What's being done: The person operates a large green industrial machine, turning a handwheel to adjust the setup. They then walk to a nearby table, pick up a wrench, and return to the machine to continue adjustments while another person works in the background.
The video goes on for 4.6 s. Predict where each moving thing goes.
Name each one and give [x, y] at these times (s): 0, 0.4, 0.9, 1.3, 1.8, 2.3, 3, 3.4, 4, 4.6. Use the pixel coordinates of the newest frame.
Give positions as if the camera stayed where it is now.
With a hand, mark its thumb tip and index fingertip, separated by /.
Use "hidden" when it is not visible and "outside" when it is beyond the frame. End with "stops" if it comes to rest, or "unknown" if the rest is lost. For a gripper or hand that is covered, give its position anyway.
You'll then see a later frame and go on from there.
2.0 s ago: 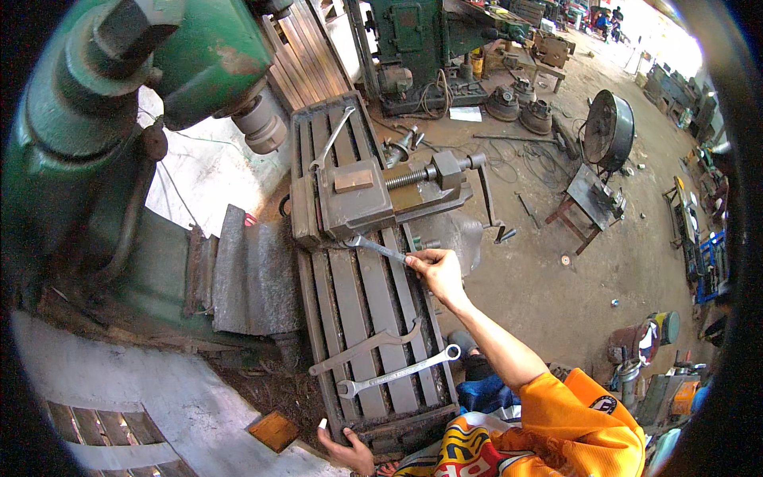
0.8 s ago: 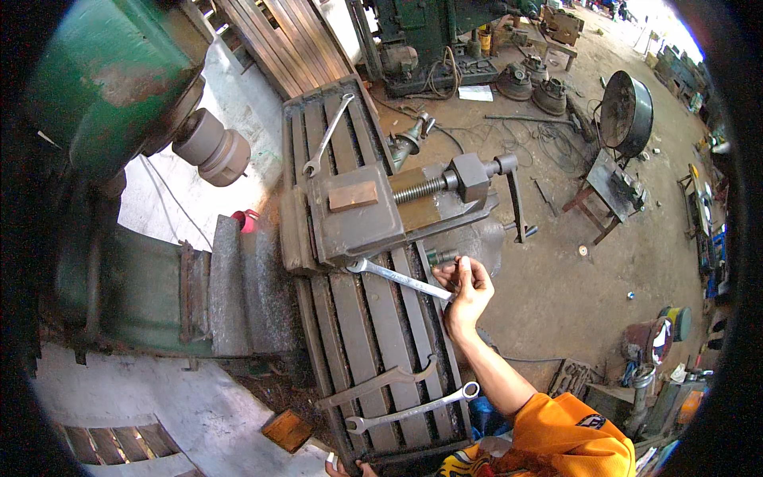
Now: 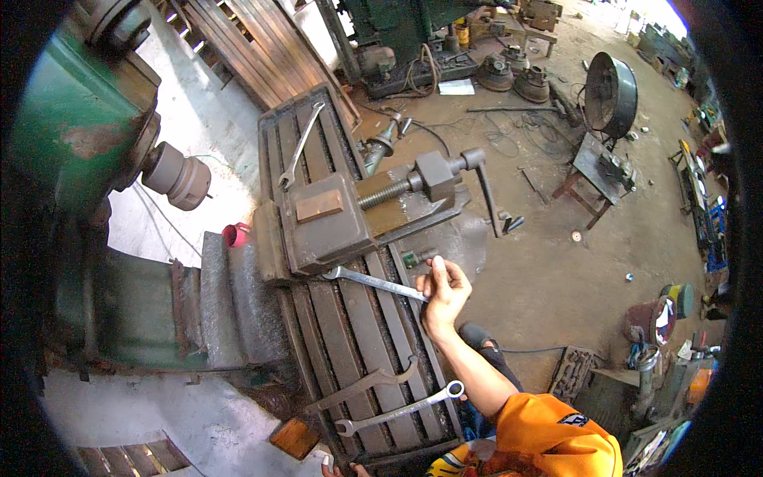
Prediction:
silver combination wrench: [379, 284] [377, 282] [375, 280] [374, 277] [372, 284] [416, 271] [462, 428] [453, 453] [475, 427] [510, 406]
left hand: [354, 465]/[322, 462] [357, 465]/[324, 462] [353, 465]/[324, 459] [350, 458]/[318, 452] [348, 449]/[318, 446] [349, 446]/[320, 444] [351, 453]/[321, 452] [344, 443]/[316, 439] [342, 447]/[319, 445] [343, 442]/[320, 438]
right hand: [437, 259]/[429, 265] [437, 258]/[432, 264] [431, 256]/[428, 263] [409, 277]/[405, 276] [405, 289]/[396, 283] [458, 271]/[445, 271] [503, 421]/[483, 415] [497, 434]/[478, 428] [517, 406]/[498, 405] [547, 385]/[531, 387]

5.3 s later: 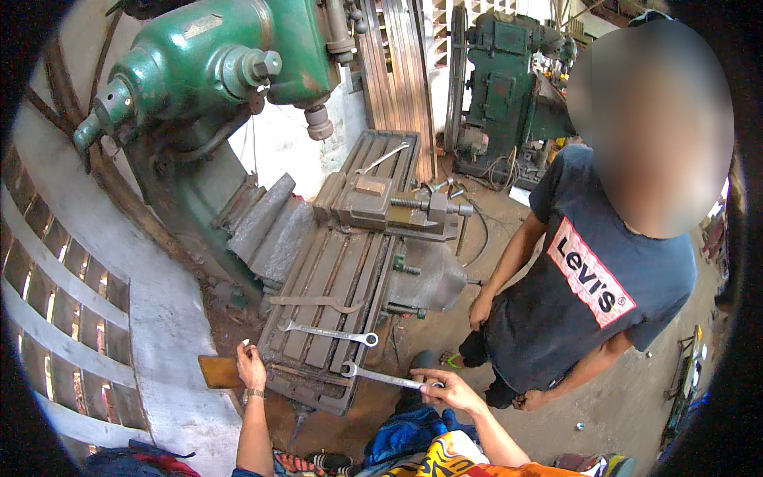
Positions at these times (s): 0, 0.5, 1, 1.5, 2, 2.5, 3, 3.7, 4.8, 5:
silver combination wrench: [386, 378] [381, 379] [382, 322] [324, 283] stops
metal vise crank handle: [461, 233] [461, 233] [461, 233] [461, 233] [461, 233] [467, 237] [476, 222] [458, 246] [455, 221] [464, 183]
right hand: [422, 388]/[413, 377] [402, 397]/[407, 395] [394, 342]/[401, 344] [341, 283]/[345, 282] [391, 290]/[390, 286] [484, 242]/[471, 246] [485, 191]/[473, 190] [419, 292]/[416, 297] [472, 203]/[455, 202] [483, 156]/[453, 155]

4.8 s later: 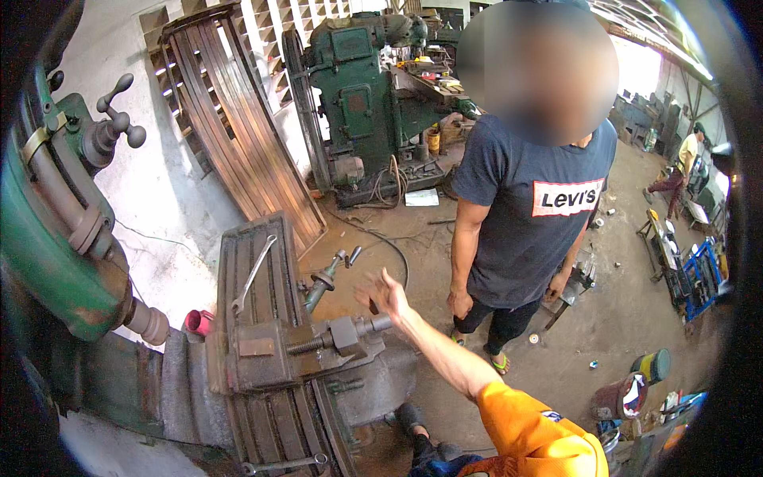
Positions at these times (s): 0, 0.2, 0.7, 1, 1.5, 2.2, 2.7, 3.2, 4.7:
metal vise crank handle: [377, 308] [370, 285] [386, 338] [398, 355] [395, 329] [382, 287] [372, 335] [398, 346] [364, 314]
right hand: [386, 275]/[363, 280] [379, 234]/[334, 247] [358, 393]/[366, 388] [415, 374]/[410, 375] [418, 335]/[408, 337] [372, 249]/[357, 252] [396, 400]/[392, 393] [429, 347]/[418, 354] [382, 371]/[385, 336]

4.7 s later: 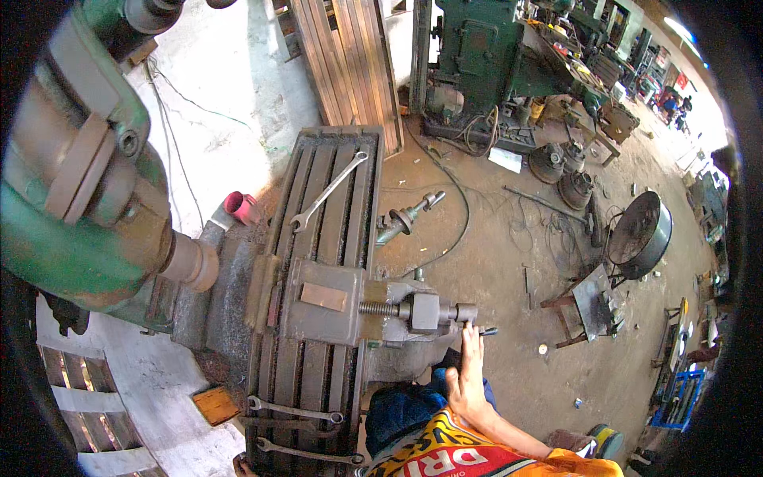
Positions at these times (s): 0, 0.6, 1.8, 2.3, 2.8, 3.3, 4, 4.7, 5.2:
metal vise crank handle: [467, 324] [463, 350] [466, 321] [460, 333] [478, 292] [463, 339] [474, 272] [467, 340] [465, 289]
right hand: [444, 372]/[460, 334] [476, 348]/[467, 340] [452, 382]/[464, 332] [470, 319]/[454, 312] [497, 238]/[446, 214] [461, 359]/[475, 331] [510, 191]/[456, 172] [468, 355]/[470, 335] [471, 225]/[443, 219]

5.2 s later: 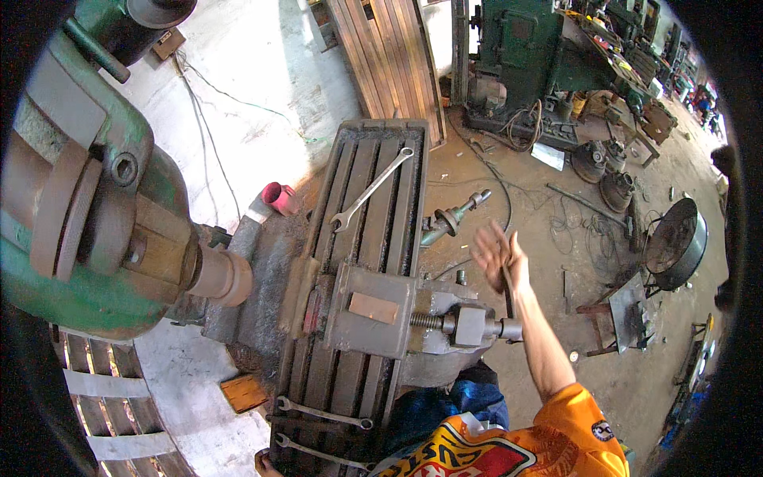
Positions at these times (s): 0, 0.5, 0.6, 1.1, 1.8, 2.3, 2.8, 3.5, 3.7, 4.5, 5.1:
metal vise crank handle: [509, 298] [509, 334] [507, 335] [499, 350] [525, 287] [503, 351] [501, 350] [481, 356] [473, 356] [497, 282] [516, 346]
left hand: [264, 455]/[267, 451] [272, 471]/[261, 449] [273, 473]/[263, 450] [266, 461]/[266, 452] [264, 457]/[266, 452] [264, 453]/[269, 450] [265, 453]/[269, 450] [260, 420]/[263, 417] [263, 389]/[267, 386] [266, 373]/[270, 370] [267, 374]/[272, 371]
right hand: [521, 232]/[491, 222] [497, 416]/[481, 357] [493, 410]/[496, 355] [504, 350]/[500, 334] [560, 208]/[494, 190] [438, 406]/[446, 390] [481, 396]/[489, 393] [485, 358]/[473, 359] [484, 349]/[475, 346] [505, 216]/[488, 225] [455, 413]/[447, 399]

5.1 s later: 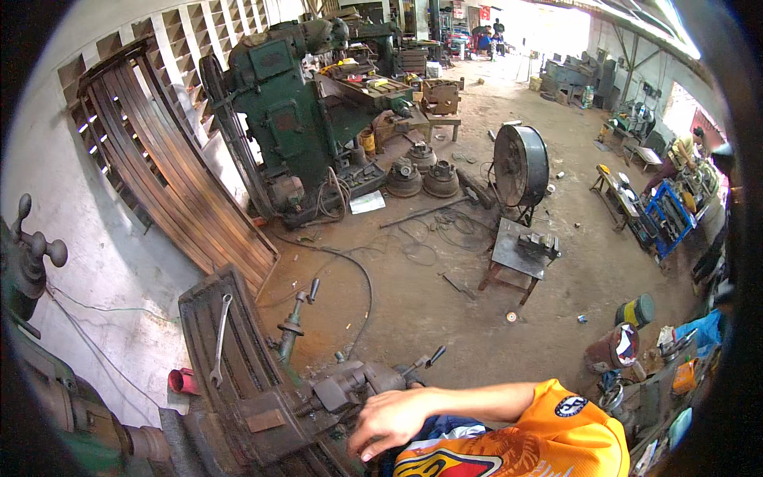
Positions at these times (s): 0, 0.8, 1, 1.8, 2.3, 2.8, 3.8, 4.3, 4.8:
metal vise crank handle: [372, 384] [379, 392] [359, 390] [399, 381] [405, 368] [372, 338] [380, 385] [400, 378] [396, 365]
right hand: [364, 455]/[358, 450] [351, 432]/[339, 410] [351, 420]/[345, 382] [423, 371]/[413, 364] [414, 355]/[409, 354] [346, 293]/[340, 297] [388, 424]/[383, 415] [420, 416]/[422, 399] [400, 392]/[414, 383]

